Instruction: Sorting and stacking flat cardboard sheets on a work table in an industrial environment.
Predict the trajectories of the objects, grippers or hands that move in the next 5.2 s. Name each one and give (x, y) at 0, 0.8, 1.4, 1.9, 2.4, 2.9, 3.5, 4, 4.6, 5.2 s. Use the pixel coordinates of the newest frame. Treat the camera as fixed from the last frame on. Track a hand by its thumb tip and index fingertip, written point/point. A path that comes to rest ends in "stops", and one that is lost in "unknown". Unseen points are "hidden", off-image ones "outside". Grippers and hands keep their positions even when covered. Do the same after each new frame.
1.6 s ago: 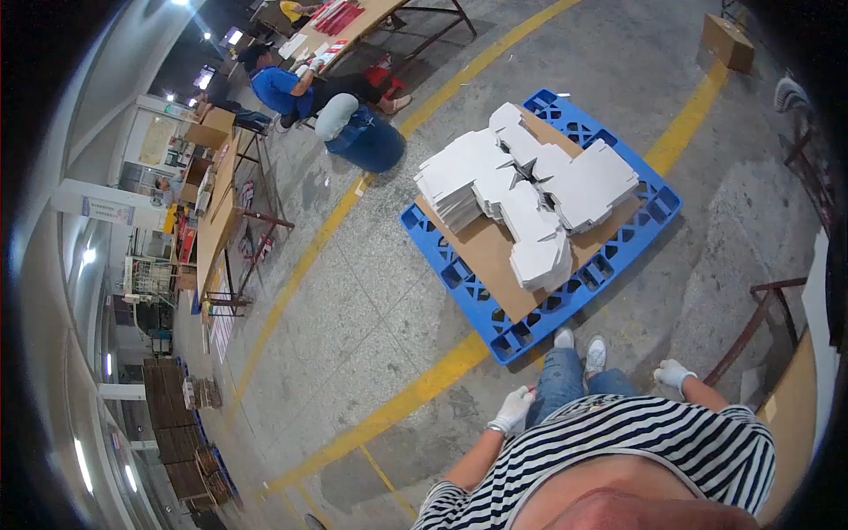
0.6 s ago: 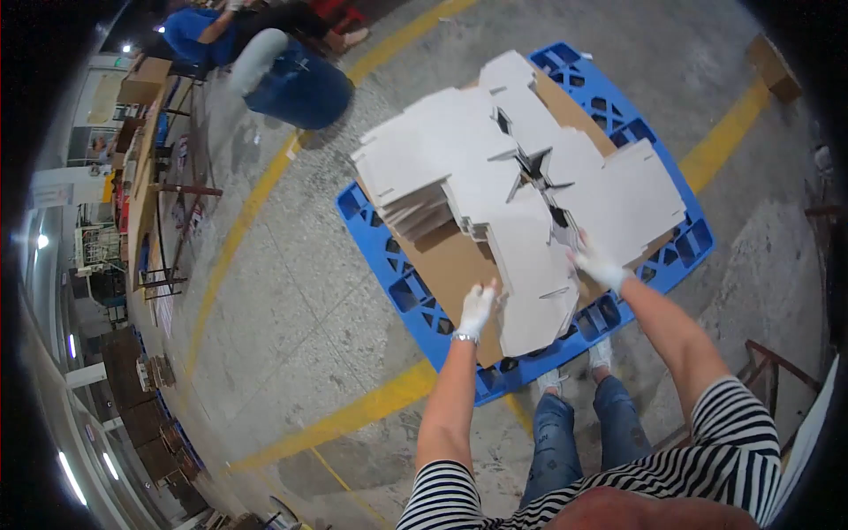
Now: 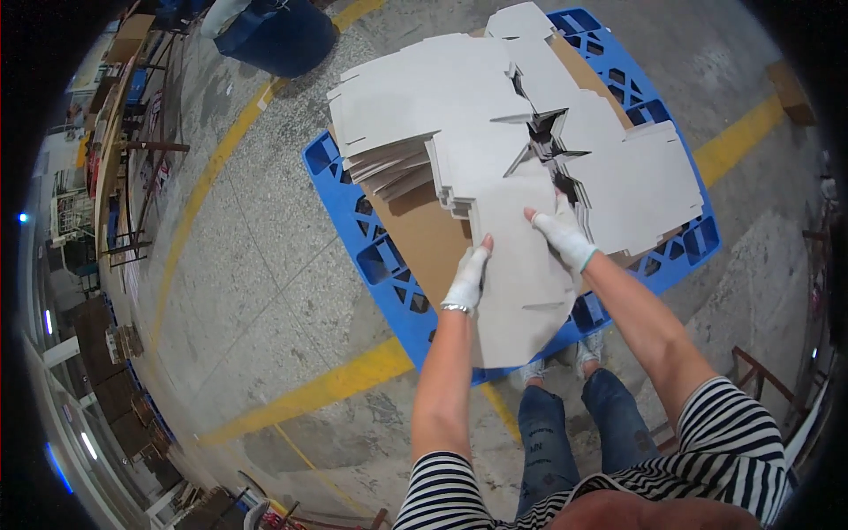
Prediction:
stack of white die-cut cardboard sheets: (444, 106) (460, 177) (465, 182) (487, 230) (486, 231) (506, 306) (581, 413) (663, 441) outside outside
left hand: (488, 238)/(488, 244) (502, 308)/(487, 297) (485, 308)/(486, 314) (494, 345)/(487, 340) (493, 345)/(495, 335) (465, 426)/(471, 413) (439, 500)/(440, 490) unknown
right hand: (526, 211)/(547, 192) (563, 309)/(568, 281) (502, 136)/(527, 129) (518, 172)/(513, 104) (466, 187)/(480, 167) (506, 260)/(526, 226) (627, 372)/(634, 353) (729, 479)/(724, 444) outside outside

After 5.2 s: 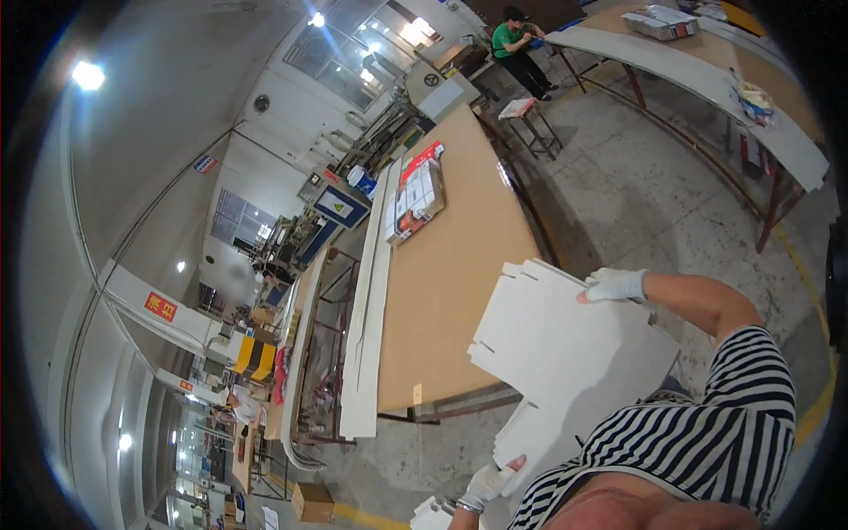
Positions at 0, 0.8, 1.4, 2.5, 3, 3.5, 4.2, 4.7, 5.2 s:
stack of white die-cut cardboard sheets: (567, 347) (611, 201) (585, 139) (520, 110) (496, 117) (472, 129) (460, 138) (451, 139) (440, 139)
left hand: (522, 458)/(517, 453) (557, 272)/(545, 285) (537, 175)/(530, 193) (500, 122)/(501, 131) (479, 140)/(479, 153) (461, 147)/(466, 159) (457, 155)/(465, 167) (450, 150)/(455, 161) (443, 139)/(448, 150)
right hand: (580, 298)/(589, 289) (622, 173)/(635, 177) (593, 117)/(610, 125) (522, 95)/(532, 102) (501, 105)/(506, 108) (473, 122)/(482, 125) (462, 128)/(468, 129) (454, 130)/(459, 133) (443, 132)/(447, 134)

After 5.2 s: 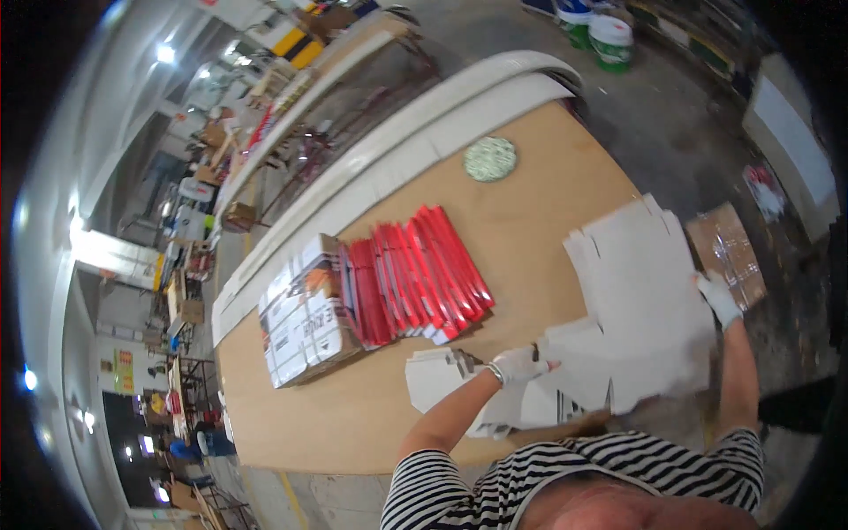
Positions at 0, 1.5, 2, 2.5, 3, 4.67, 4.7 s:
stack of white die-cut cardboard sheets: (643, 298) (659, 289) (665, 289) (660, 289) (666, 291) (364, 387) (360, 377)
left hand: (563, 368)/(544, 362) (612, 284)/(613, 285) (627, 285)/(602, 279) (627, 286)/(599, 277) (627, 294)/(594, 281) (335, 444)/(324, 434) (325, 443)/(314, 434)
right hand: (695, 279)/(697, 282) (705, 266)/(706, 267) (711, 266)/(710, 268) (702, 251)/(699, 253) (707, 262)/(708, 250) (419, 373)/(448, 338) (417, 355)/(448, 325)

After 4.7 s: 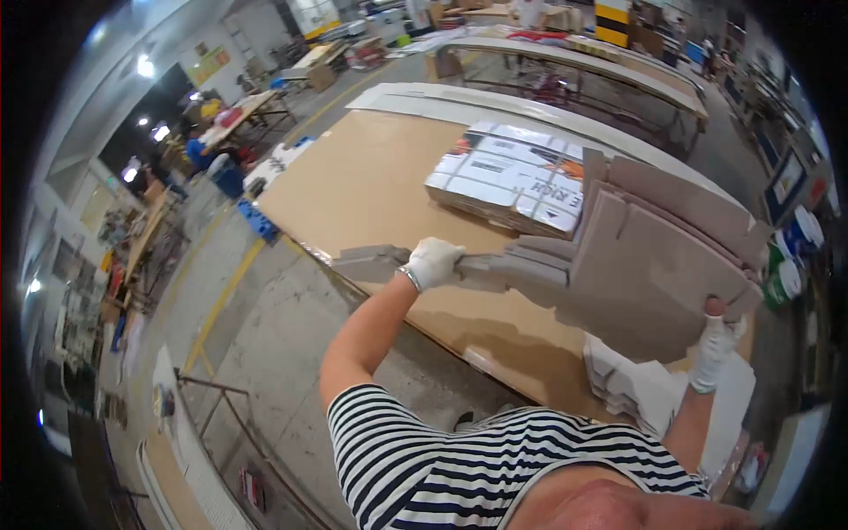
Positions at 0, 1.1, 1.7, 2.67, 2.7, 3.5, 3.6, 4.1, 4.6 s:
stack of white die-cut cardboard sheets: (659, 272) (564, 295) (566, 301) (562, 272) (562, 266) (395, 235) (388, 212) (411, 238) (390, 195)
left hand: (462, 278)/(457, 260) (459, 288)/(446, 242) (450, 298)/(457, 254) (443, 290)/(442, 271) (445, 291)/(444, 272) (319, 285)/(321, 274) (316, 262)/(317, 249) (332, 234)/(330, 218) (325, 223)/(328, 219)
right hand: (715, 300)/(730, 304) (618, 331)/(629, 314) (610, 354)/(621, 332) (597, 299)/(619, 303) (600, 292)/(621, 300) (430, 231)/(444, 235) (415, 211)/(432, 213) (459, 264)/(458, 259) (423, 199)/(440, 202)

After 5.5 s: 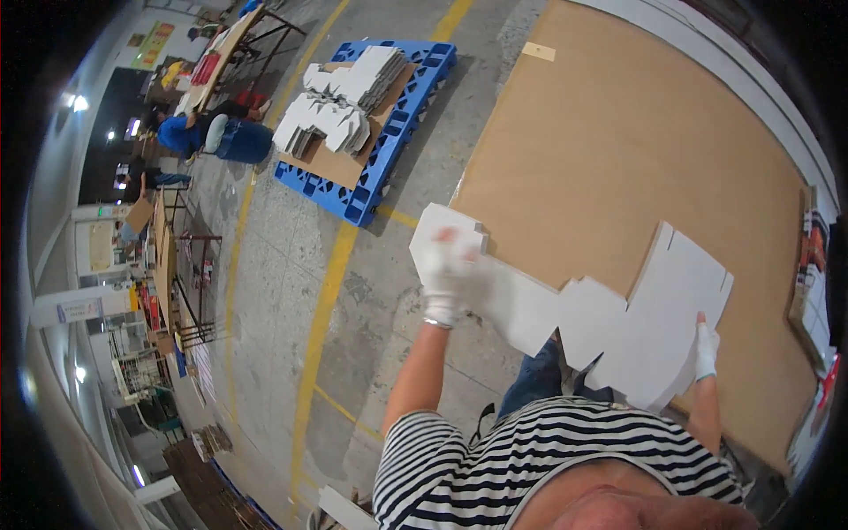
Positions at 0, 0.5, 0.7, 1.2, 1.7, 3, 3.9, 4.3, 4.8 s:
stack of white die-cut cardboard sheets: (665, 318) (661, 323) (656, 325) (668, 321) (671, 322) (682, 337) (690, 343) (688, 343) (668, 331)
left hand: (473, 254)/(450, 231) (410, 259)/(422, 255) (411, 260)/(419, 255) (429, 283)/(420, 268) (608, 416)/(623, 386) (617, 412)/(641, 382) (600, 391)/(619, 367) (622, 413)/(651, 380) (478, 310)/(474, 283)
right hand: (698, 316)/(696, 325) (698, 315)/(696, 327) (702, 321)/(723, 315) (597, 364)/(596, 325) (610, 342)/(602, 318) (632, 360)/(629, 326) (625, 367)/(628, 332) (628, 366)/(630, 332) (638, 368)/(639, 332)

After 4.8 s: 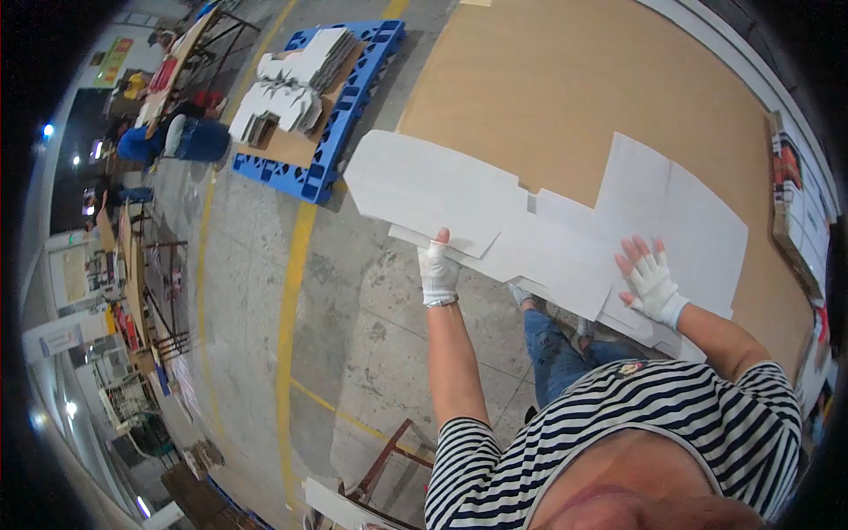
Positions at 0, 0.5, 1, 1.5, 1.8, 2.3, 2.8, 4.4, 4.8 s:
stack of white die-cut cardboard sheets: (649, 245) (675, 265) (675, 258) (671, 259) (672, 270) (677, 258) (679, 263) (687, 254) (678, 255)
left hand: (436, 234)/(432, 215) (634, 328)/(653, 296) (476, 266)/(457, 236) (446, 233)/(431, 215) (647, 349)/(670, 313) (420, 260)/(423, 224) (453, 238)/(432, 220) (598, 327)/(625, 300) (430, 235)/(432, 223)
right hand: (623, 298)/(619, 256) (621, 306)/(620, 266) (625, 304)/(625, 266) (616, 308)/(617, 269) (615, 310)/(610, 270) (625, 311)/(625, 272) (619, 315)/(621, 274) (627, 310)/(628, 272) (626, 312)/(626, 277)

